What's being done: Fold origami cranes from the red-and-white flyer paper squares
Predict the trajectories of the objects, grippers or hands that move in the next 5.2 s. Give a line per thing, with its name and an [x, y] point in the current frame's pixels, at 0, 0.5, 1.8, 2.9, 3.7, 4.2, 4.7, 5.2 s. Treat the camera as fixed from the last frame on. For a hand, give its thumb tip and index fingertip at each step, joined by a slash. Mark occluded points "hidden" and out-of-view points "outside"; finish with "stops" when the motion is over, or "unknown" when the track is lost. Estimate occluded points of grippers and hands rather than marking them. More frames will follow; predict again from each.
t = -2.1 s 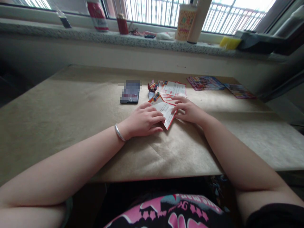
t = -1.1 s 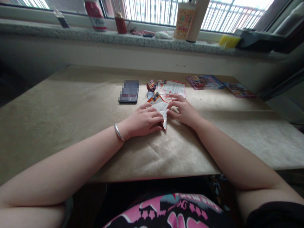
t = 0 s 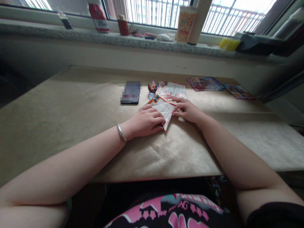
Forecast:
right hand: [172, 114]/[173, 114] [171, 111]/[173, 111] [171, 111]/[174, 112] [170, 112]/[169, 113] [168, 106]/[170, 110] [171, 102]/[172, 112] [168, 107]/[172, 112] [166, 112]/[171, 115]

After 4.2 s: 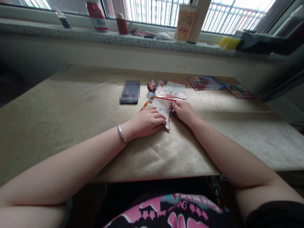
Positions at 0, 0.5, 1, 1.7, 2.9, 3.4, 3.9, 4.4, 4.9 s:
left hand: [164, 126]/[167, 125] [162, 122]/[163, 121] [163, 126]/[165, 123] [163, 124]/[167, 102] [159, 122]/[160, 97] [158, 120]/[162, 98] [160, 122]/[163, 98] [159, 123]/[161, 115] [162, 127]/[165, 117]
right hand: [170, 102]/[172, 111] [168, 106]/[171, 112] [165, 111]/[170, 114] [164, 113]/[166, 115] [167, 110]/[165, 111] [166, 110]/[164, 111] [166, 109]/[164, 110] [169, 107]/[167, 108] [167, 110]/[166, 111]

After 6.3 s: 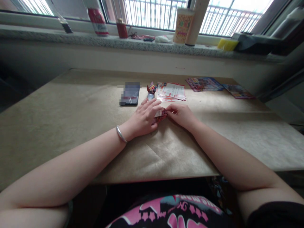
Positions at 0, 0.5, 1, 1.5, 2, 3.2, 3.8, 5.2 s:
partly folded red-and-white flyer paper square: [159, 113] [161, 111] [159, 108] [158, 109] [160, 112] [155, 111] [155, 110] [155, 108]
left hand: [155, 121]/[162, 110] [159, 124]/[163, 114] [160, 121]/[161, 121] [159, 121]/[157, 122] [157, 121]/[164, 104] unknown
right hand: [167, 112]/[164, 113] [168, 111]/[167, 113] [168, 109]/[169, 109] [166, 113]/[164, 112] [166, 112]/[166, 113] [165, 116]/[159, 115] [164, 112]/[160, 113] [164, 111]/[163, 112]

